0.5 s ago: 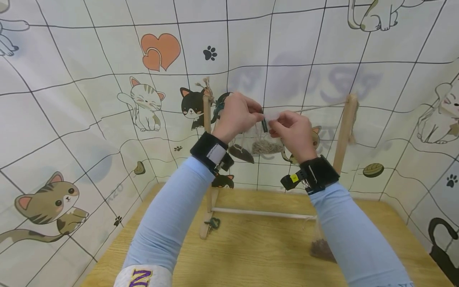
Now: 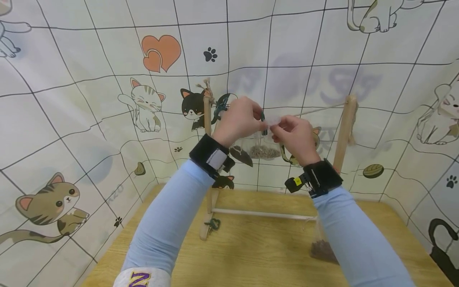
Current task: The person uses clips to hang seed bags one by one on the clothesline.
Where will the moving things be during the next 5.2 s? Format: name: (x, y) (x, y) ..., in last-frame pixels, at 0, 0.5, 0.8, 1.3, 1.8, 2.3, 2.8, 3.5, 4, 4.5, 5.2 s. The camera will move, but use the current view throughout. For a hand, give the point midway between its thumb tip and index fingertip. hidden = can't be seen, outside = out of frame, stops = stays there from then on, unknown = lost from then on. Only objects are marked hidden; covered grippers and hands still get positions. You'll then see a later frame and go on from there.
dark green clip: (213, 224) (213, 224) (213, 224) (213, 224) (213, 224) hidden hidden (215, 222) (214, 225) (225, 219) (256, 224)
left hand: (269, 121) (257, 124) (245, 143) (233, 169) (230, 191) (229, 203) (228, 210) (219, 221) (213, 228) (224, 220) (255, 223)
right hand: (274, 127) (287, 140) (302, 146) (315, 171) (310, 193) (303, 207) (291, 215) (256, 225) (255, 227) (261, 224) (271, 224)

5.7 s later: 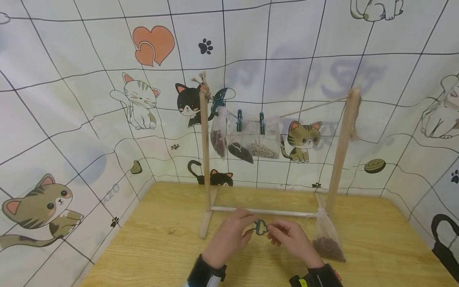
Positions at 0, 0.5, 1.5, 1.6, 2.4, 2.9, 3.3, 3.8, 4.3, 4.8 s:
dark green clip: (260, 227) (264, 226) (260, 222) (259, 222) (255, 233) (255, 234) (258, 227) (278, 180) (296, 129) (297, 109)
mesh bag of brown seeds: (328, 241) (328, 241) (328, 241) (320, 242) (324, 242) (326, 243) (321, 230) (323, 213) (327, 187) (329, 167)
left hand: (259, 225) (261, 223) (260, 221) (260, 222) (258, 228) (256, 231) (259, 224) (276, 176) (292, 119) (294, 100)
right hand: (270, 228) (273, 231) (315, 214) (321, 214) (329, 220) (324, 226) (319, 213) (314, 188) (316, 162) (317, 143)

